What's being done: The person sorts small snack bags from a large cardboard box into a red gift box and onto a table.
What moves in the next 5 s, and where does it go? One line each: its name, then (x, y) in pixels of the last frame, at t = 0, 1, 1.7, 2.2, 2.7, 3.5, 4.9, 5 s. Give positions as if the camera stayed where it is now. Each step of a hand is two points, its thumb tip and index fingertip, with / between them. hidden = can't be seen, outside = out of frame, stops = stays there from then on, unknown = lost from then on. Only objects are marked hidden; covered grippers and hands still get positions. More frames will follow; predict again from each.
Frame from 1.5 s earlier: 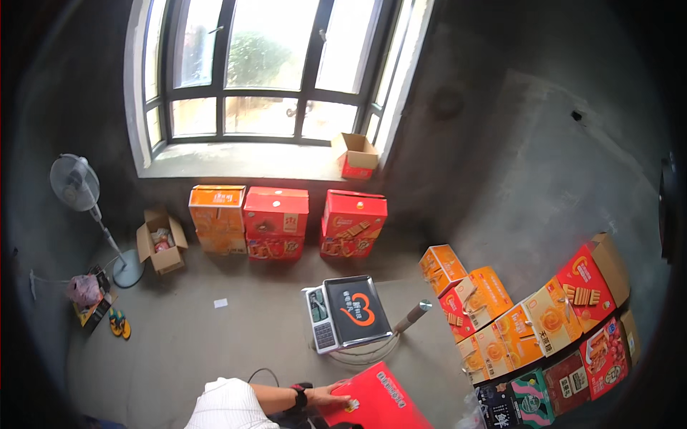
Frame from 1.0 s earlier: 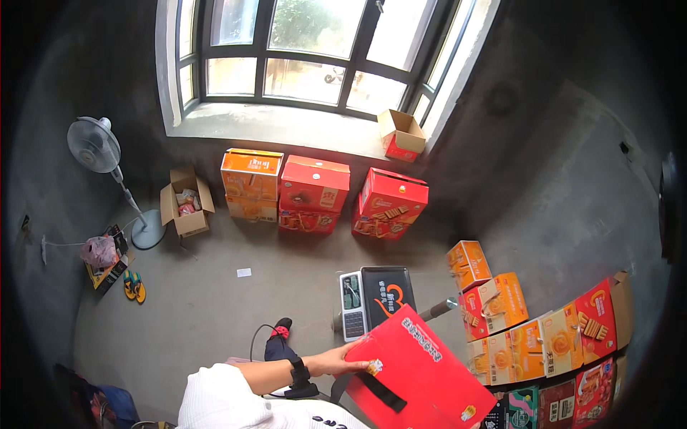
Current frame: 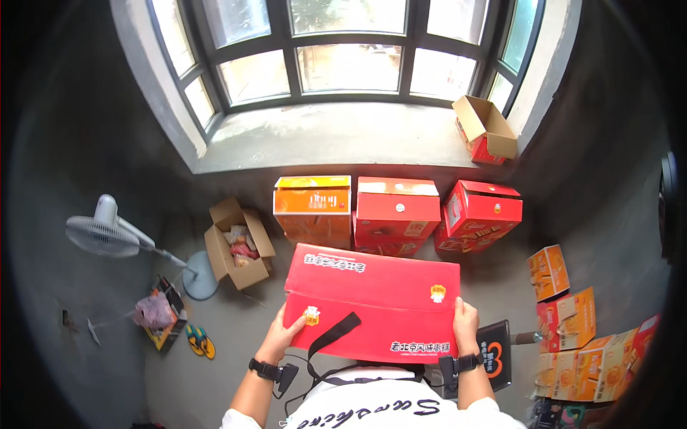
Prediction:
red gift box with cartoon chef logos: (371, 304) (313, 182) (292, 181) (302, 186) (303, 183) (309, 186) (336, 174) (336, 174)
left hand: (307, 318)/(297, 300) (259, 193)/(258, 193) (240, 188)/(240, 193) (256, 195)/(255, 199) (256, 195)/(246, 182) (303, 202)/(302, 183) (373, 216)/(376, 213) (373, 217)/(377, 214)
right hand: (460, 298)/(455, 307) (366, 171)/(366, 179) (334, 166)/(335, 173) (343, 177)/(347, 181) (341, 172)/(345, 173) (358, 231)/(360, 236) (406, 233)/(407, 235) (406, 233)/(407, 234)

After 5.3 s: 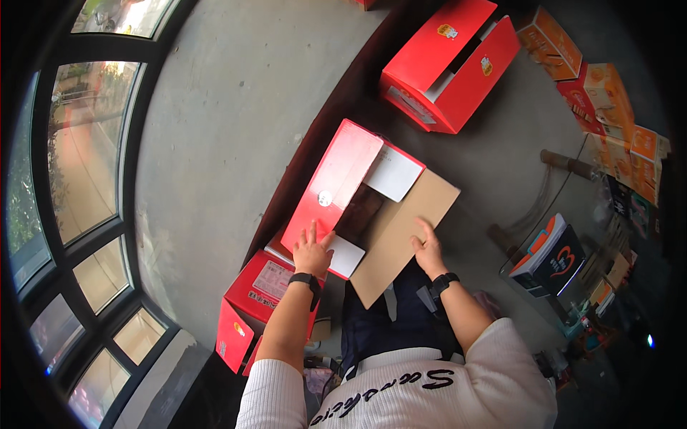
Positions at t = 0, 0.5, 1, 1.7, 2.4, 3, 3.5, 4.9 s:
red cardboard box with date picture: (360, 209) (359, 200) (362, 198) (459, 313) (521, 376) (552, 364) (581, 333) (587, 307)
bunch of small clear snack bags: (360, 212) (356, 203) (364, 200) (462, 319) (522, 380) (556, 363) (584, 334) (594, 319)
left hand: (329, 253)/(333, 232) (300, 240)/(301, 227) (309, 231)/(301, 240) (356, 321)/(339, 312) (512, 375)/(501, 369) (554, 354)/(544, 347) (576, 325)/(567, 321) unknown
right hand: (412, 237)/(420, 216) (420, 236)/(422, 227) (405, 241)/(411, 243) (480, 362)/(474, 360) (508, 402)/(499, 401) (543, 386)/(535, 389) (578, 358)/(570, 362) unknown

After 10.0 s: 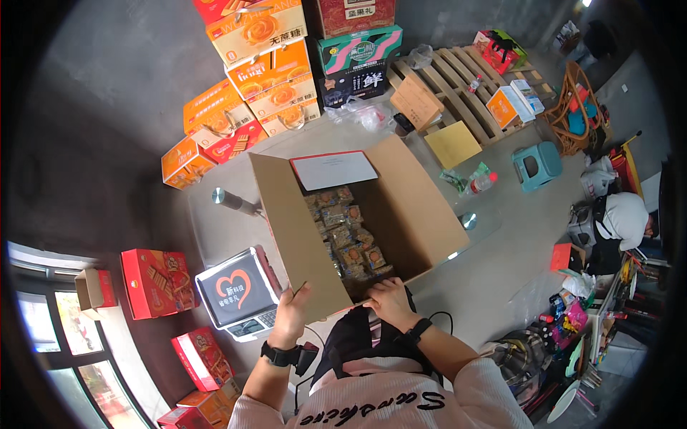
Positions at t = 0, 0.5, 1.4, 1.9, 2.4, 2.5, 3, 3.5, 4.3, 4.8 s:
red cardboard box with date picture: (349, 231) (350, 220) (361, 223) (363, 208) (374, 187) (374, 187) (388, 183) (390, 181) (382, 184) (368, 176)
bunch of small clear snack bags: (347, 236) (364, 229) (384, 221) hidden hidden hidden hidden hidden (417, 227) (407, 223)
left hand: (309, 282)/(320, 286) (352, 259)/(356, 253) (337, 274)/(330, 272) (332, 274)/(329, 280) (340, 239)/(324, 226) (341, 240)/(323, 227) (362, 241)/(337, 219) (369, 246)/(344, 216) (361, 251)/(339, 221) (364, 269)/(343, 233)
right hand: (365, 304)/(371, 297) (370, 291)/(375, 282) (393, 292)/(392, 285) (397, 253)/(397, 250) (403, 228)/(396, 224) (402, 228)/(395, 225) (417, 224)/(407, 220) (417, 225)/(408, 220) (405, 228)/(394, 223) (398, 228)/(385, 222)

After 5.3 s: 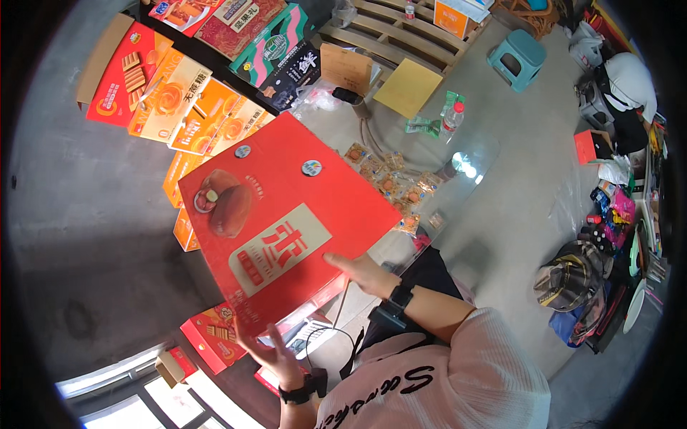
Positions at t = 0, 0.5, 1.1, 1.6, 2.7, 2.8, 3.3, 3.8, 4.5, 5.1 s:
red cardboard box with date picture: (281, 223) (290, 244) (276, 269) (254, 262) (256, 147) (264, 152) (286, 191) (272, 217) stops
left hand: (270, 326)/(240, 318) (265, 349)/(258, 337) (247, 325)/(254, 315) (227, 358)/(232, 341) (351, 356)/(354, 353) (352, 357)/(354, 354) (342, 346)/(344, 342) (345, 345)/(347, 342) (368, 346)/(367, 344) (372, 355)/(375, 358)
right hand: (328, 255)/(324, 242) (274, 335)/(282, 326) (281, 335)/(280, 317) (318, 260)/(334, 246) (277, 180)/(282, 182) (286, 182)/(291, 186) (317, 226)/(323, 224) (301, 245)/(315, 244) (467, 262)/(470, 267) (451, 245)/(453, 241)

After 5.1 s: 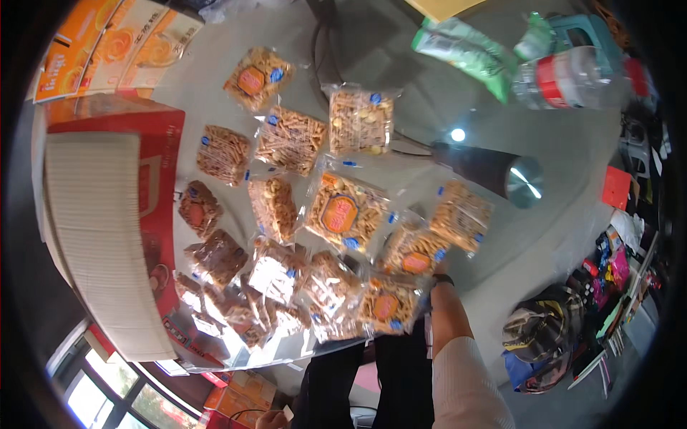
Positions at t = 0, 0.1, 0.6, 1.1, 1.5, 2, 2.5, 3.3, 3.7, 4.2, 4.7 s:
left hand: (278, 414)/(282, 414) (278, 406)/(280, 405) (309, 374)/(305, 354) (336, 427)/(332, 407) outside unknown
right hand: (417, 264)/(423, 257) (412, 255)/(418, 247) (407, 264)/(413, 251) (454, 358)/(450, 316) unknown

